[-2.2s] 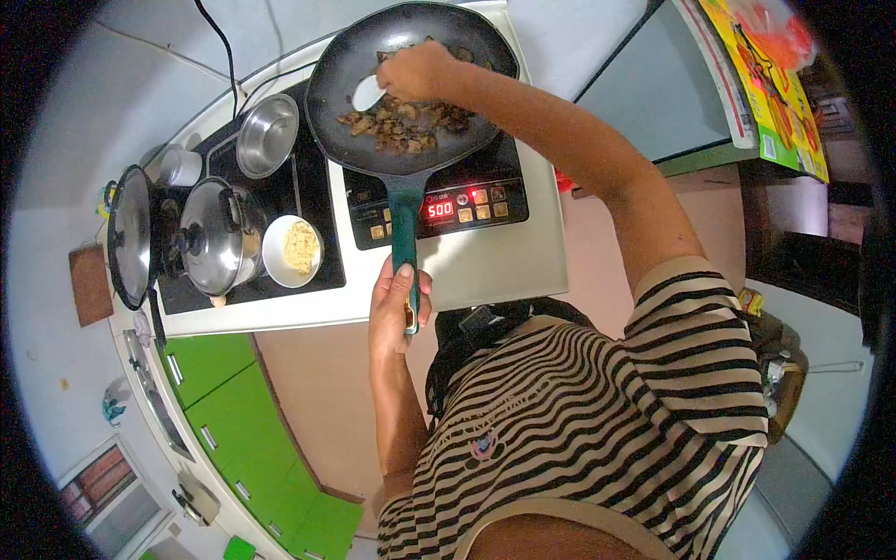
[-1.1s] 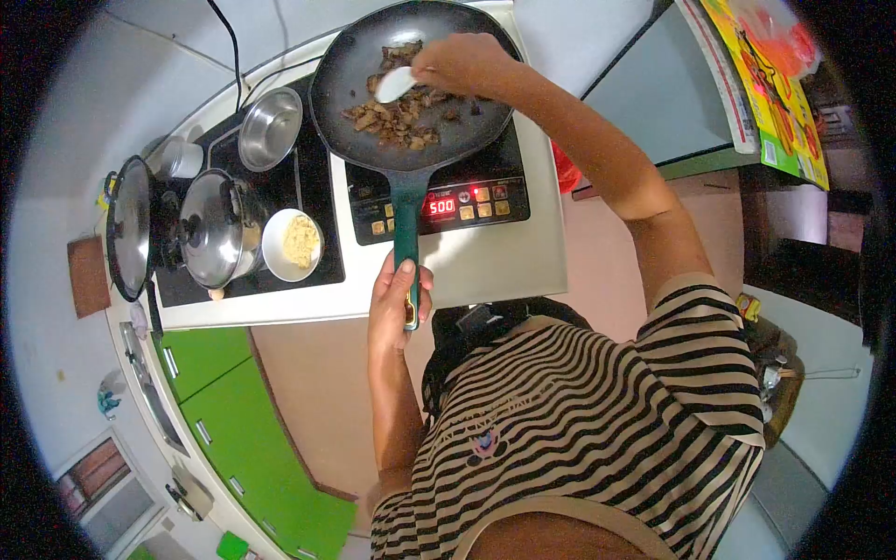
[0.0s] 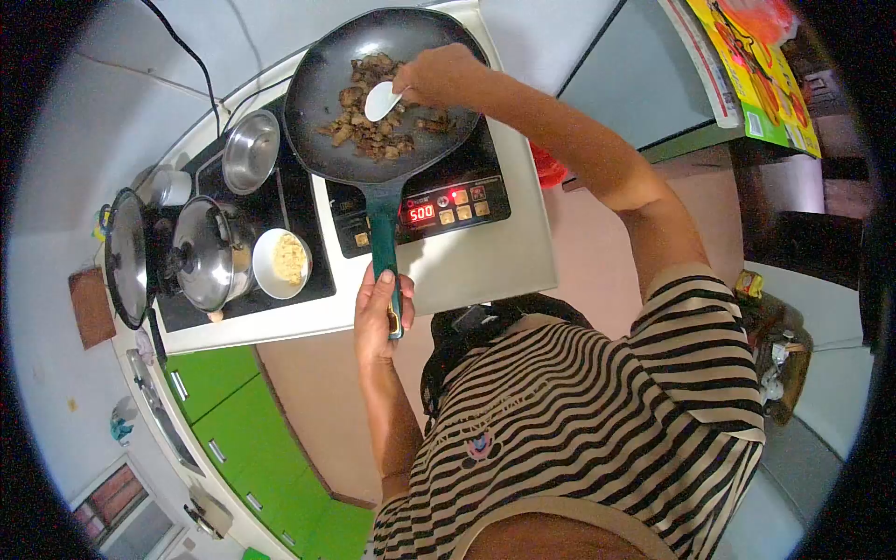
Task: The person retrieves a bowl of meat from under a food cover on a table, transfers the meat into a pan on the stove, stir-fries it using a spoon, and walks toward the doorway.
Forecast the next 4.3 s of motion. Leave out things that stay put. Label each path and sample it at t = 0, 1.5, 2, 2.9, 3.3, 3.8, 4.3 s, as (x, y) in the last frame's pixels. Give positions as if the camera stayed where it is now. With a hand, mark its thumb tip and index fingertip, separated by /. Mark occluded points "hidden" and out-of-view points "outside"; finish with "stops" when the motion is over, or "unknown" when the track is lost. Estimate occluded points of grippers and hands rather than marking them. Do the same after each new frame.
white plastic spoon: (385, 98) (348, 113) (385, 146) (429, 100) (412, 81) (366, 92) (420, 84)
right hand: (411, 94)/(407, 90) (361, 98)/(367, 93) (389, 124)/(380, 129) (452, 87)/(451, 82) (437, 78)/(436, 74) (383, 85)/(385, 83) (444, 72)/(440, 68)

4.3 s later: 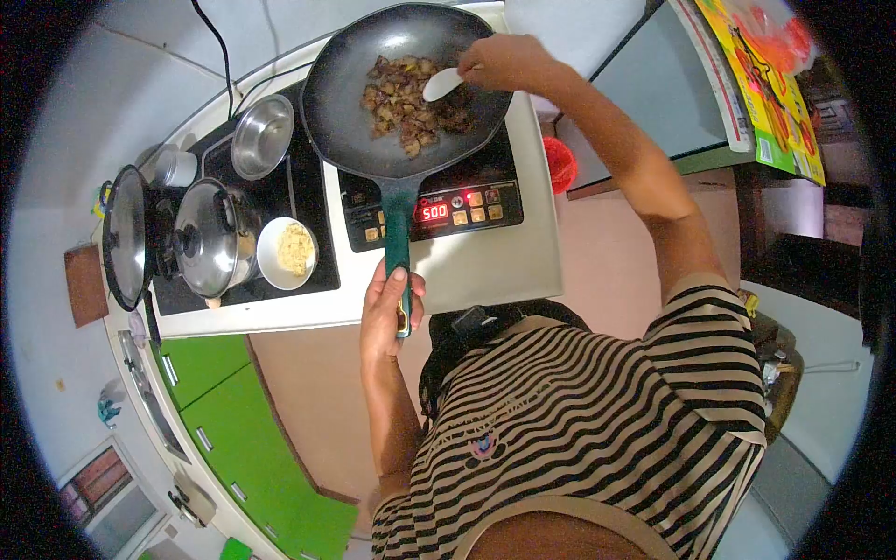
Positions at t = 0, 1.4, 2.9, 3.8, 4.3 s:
white plastic spoon: (445, 83) (426, 74) (400, 57) (401, 87) (399, 81)
right hand: (471, 73)/(467, 68) (446, 63)/(446, 59) (428, 56)/(426, 53) (417, 69)/(420, 65) (404, 65)/(410, 63)

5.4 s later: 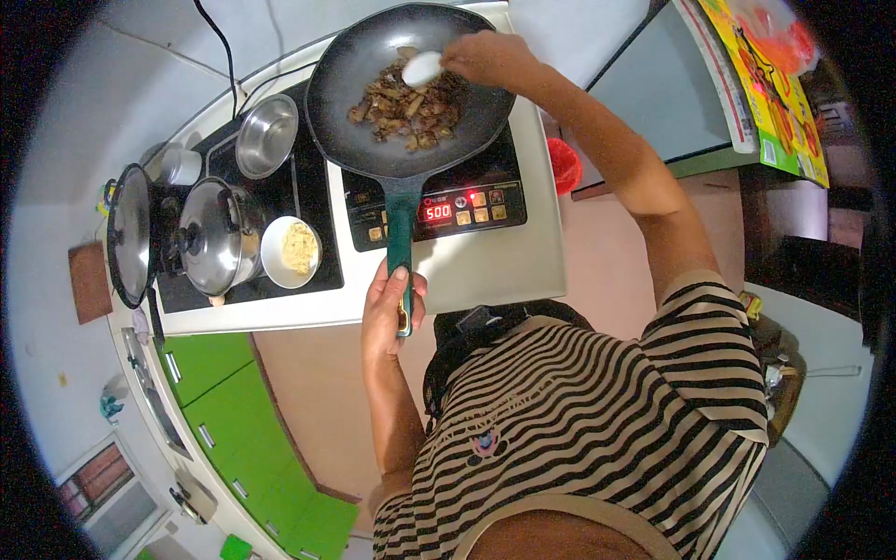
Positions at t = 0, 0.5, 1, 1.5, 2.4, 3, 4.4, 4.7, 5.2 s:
white plastic spoon: (426, 67) (405, 95) (403, 87) (466, 98) (384, 104) (435, 76) (487, 96) (486, 95) (495, 110)
right hand: (454, 68)/(457, 65) (424, 94)/(419, 89) (428, 85)/(426, 80) (497, 101)/(487, 89) (411, 112)/(394, 101) (458, 76)/(452, 66) (520, 127)/(517, 107) (515, 125)/(514, 104) (522, 138)/(514, 129)

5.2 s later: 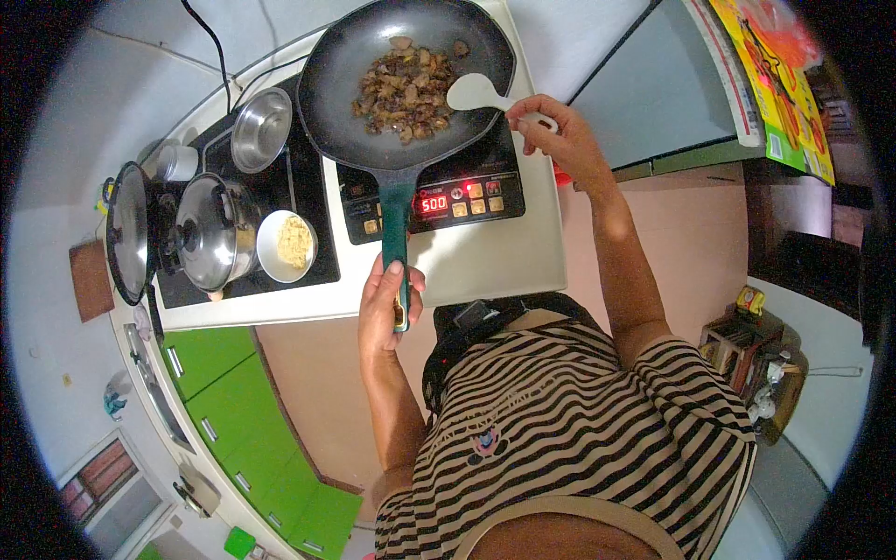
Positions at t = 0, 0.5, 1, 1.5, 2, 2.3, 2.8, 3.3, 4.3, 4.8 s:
white plastic spoon: (490, 99) (496, 107) (492, 115) stops

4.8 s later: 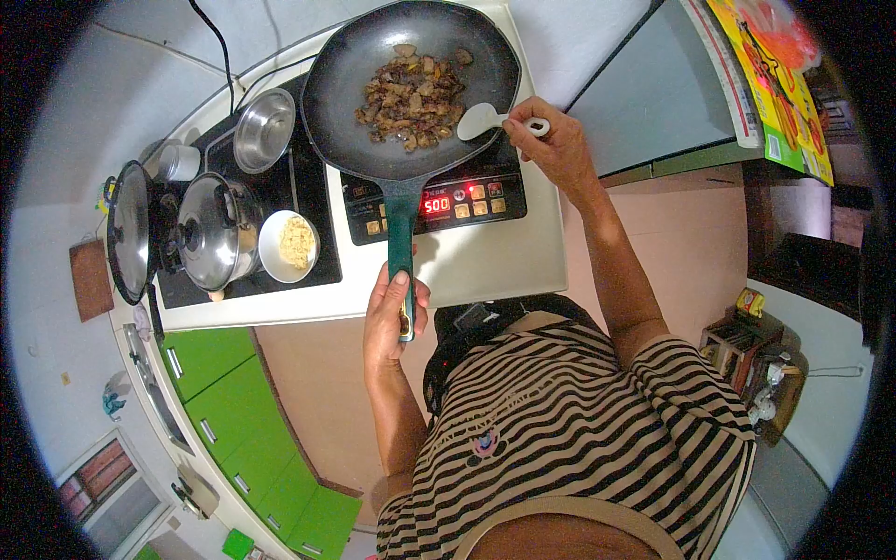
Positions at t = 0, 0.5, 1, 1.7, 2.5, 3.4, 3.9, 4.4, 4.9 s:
white plastic spoon: (494, 120) (493, 120) (492, 115) (399, 90) (487, 65) (444, 64) (449, 64) (417, 57) (440, 59)
right hand: (507, 123)/(513, 125) (508, 123)/(513, 123) (514, 116)/(516, 109) (419, 79)/(421, 70) (503, 48)/(510, 45) (463, 47)/(471, 44) (459, 40)/(464, 38) (444, 49)/(447, 43) (435, 53)/(444, 38)

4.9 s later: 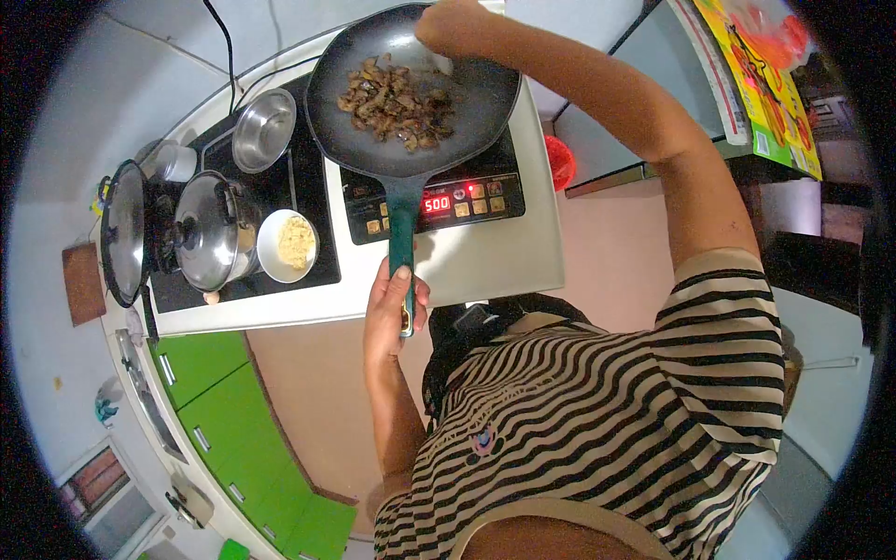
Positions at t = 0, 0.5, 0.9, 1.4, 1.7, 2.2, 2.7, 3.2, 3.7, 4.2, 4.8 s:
white plastic spoon: (442, 62) (444, 59) (469, 70) (464, 113) (389, 110) (390, 98) (389, 76) (388, 46) (397, 83) (439, 81) (436, 77)
right hand: (438, 56)/(447, 41) (449, 35)/(454, 32) (483, 49)/(480, 41) (470, 88)/(473, 87) (406, 95)/(400, 98) (402, 80)/(402, 76) (405, 67)/(402, 63) (401, 44)/(400, 39) (429, 89)/(420, 85) (465, 78)/(459, 75) (462, 78)/(457, 74)

